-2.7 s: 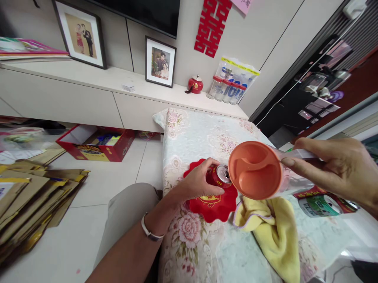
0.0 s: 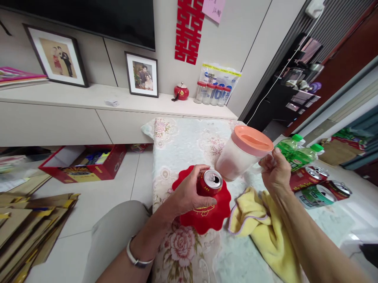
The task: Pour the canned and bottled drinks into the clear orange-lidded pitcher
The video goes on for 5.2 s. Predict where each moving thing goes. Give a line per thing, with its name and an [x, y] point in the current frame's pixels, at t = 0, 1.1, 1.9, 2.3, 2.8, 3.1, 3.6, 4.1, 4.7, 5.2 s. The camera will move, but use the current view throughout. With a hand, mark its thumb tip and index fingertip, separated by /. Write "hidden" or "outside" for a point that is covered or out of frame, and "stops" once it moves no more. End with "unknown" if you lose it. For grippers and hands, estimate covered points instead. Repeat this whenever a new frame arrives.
red drink can: [209, 184] [210, 186] [210, 186] [213, 185] [221, 197] [221, 198] [224, 199] [223, 199] [227, 203] [223, 198]
yellow cloth: [264, 228] [264, 228] [265, 230] [292, 246] [265, 237] [266, 244] [261, 253] [267, 256] [263, 255] [263, 259]
left hand: [217, 204]/[211, 171] [217, 204]/[216, 178] [219, 201]/[210, 172] [224, 192]/[210, 171] [234, 202]/[218, 181] [234, 205]/[220, 182] [234, 204]/[222, 184] [230, 210]/[222, 185] [234, 210]/[226, 187] [232, 207]/[219, 185]
right hand: [273, 148]/[275, 159] [272, 164]/[272, 156] [260, 221]/[255, 217] [266, 200]/[265, 209] [253, 189]/[252, 190] [239, 199]/[232, 192] [241, 205]/[236, 206] [246, 211]/[240, 214] [247, 205]/[241, 207] [242, 214]/[235, 214]

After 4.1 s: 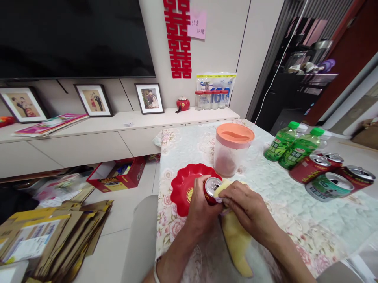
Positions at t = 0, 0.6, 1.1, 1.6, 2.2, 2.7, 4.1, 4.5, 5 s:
yellow cloth: [235, 232] [236, 233] [233, 235] [235, 232] [233, 232] [234, 230] [243, 238] [241, 234] [239, 237]
left hand: [220, 201]/[211, 179] [224, 201]/[214, 180] [222, 198]/[209, 179] [222, 198]/[209, 180] [220, 198]/[208, 175] [217, 198]/[203, 173] [227, 204]/[214, 179] [227, 205]/[212, 178] [234, 205]/[214, 178]
right hand: [225, 197]/[220, 200] [229, 193]/[225, 196] [221, 200]/[216, 201] [230, 196]/[223, 197] [224, 190]/[221, 194] [223, 190]/[221, 190] [230, 194]/[225, 188] [226, 199]/[221, 199] [228, 189]/[223, 190]

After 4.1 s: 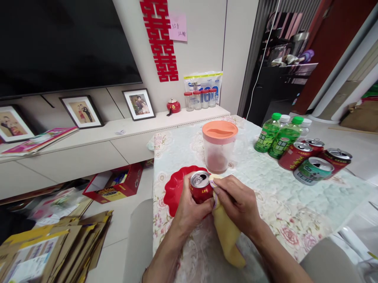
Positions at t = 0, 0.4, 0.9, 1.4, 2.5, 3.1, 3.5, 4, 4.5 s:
left hand: [216, 198]/[203, 176] [216, 199]/[201, 175] [219, 197]/[202, 175] [206, 184]/[197, 171] [214, 199]/[202, 176] [213, 203]/[204, 179] [214, 200]/[202, 178] [208, 194]/[200, 178] [205, 196]/[196, 178]
right hand: [217, 188]/[211, 183] [213, 193]/[207, 193] [217, 184]/[213, 185] [218, 186]/[215, 185] [219, 189]/[214, 191] [219, 183]/[216, 185] [219, 185]/[218, 191] [216, 193]/[214, 198] [218, 194]/[218, 195]

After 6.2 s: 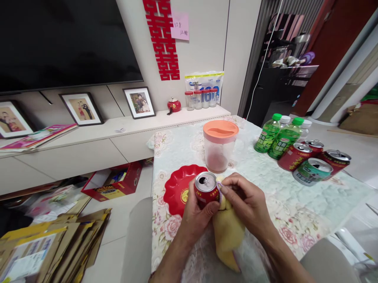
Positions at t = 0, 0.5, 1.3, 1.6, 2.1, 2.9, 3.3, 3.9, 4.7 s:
left hand: [217, 201]/[206, 178] [206, 193]/[199, 177] [216, 201]/[204, 177] [207, 195]/[200, 177] [217, 203]/[205, 180] [210, 196]/[199, 177] [215, 198]/[202, 179] [211, 199]/[204, 176] [217, 200]/[205, 180]
right hand: [222, 186]/[220, 189] [217, 194]/[218, 200] [219, 195]/[219, 199] [218, 201]/[219, 207] [222, 186]/[222, 189] [217, 200]/[217, 207] [219, 190]/[220, 193] [220, 196]/[219, 202] [221, 190]/[222, 193]

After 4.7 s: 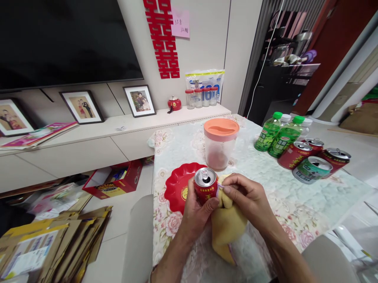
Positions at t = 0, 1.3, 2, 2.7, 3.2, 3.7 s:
red drink can: [206, 186] [208, 187] [204, 184] [204, 183] [214, 192] [221, 195]
yellow cloth: [228, 220] [228, 221] [228, 224] [227, 223] [233, 222] [236, 225]
left hand: [217, 197]/[206, 177] [219, 200]/[204, 177] [213, 196]/[199, 174] [217, 199]/[202, 177] [224, 206]/[208, 179] [232, 212]/[216, 178]
right hand: [222, 187]/[222, 190] [222, 192]/[221, 194] [221, 200]/[220, 204] [217, 198]/[217, 202] [229, 181]/[229, 185] [233, 185]/[228, 185]

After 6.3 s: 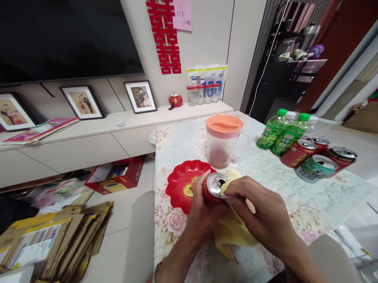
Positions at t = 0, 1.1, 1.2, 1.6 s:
right hand: [231, 195]/[226, 198] [226, 192]/[228, 195] [229, 189]/[231, 191] [222, 180]/[225, 183]

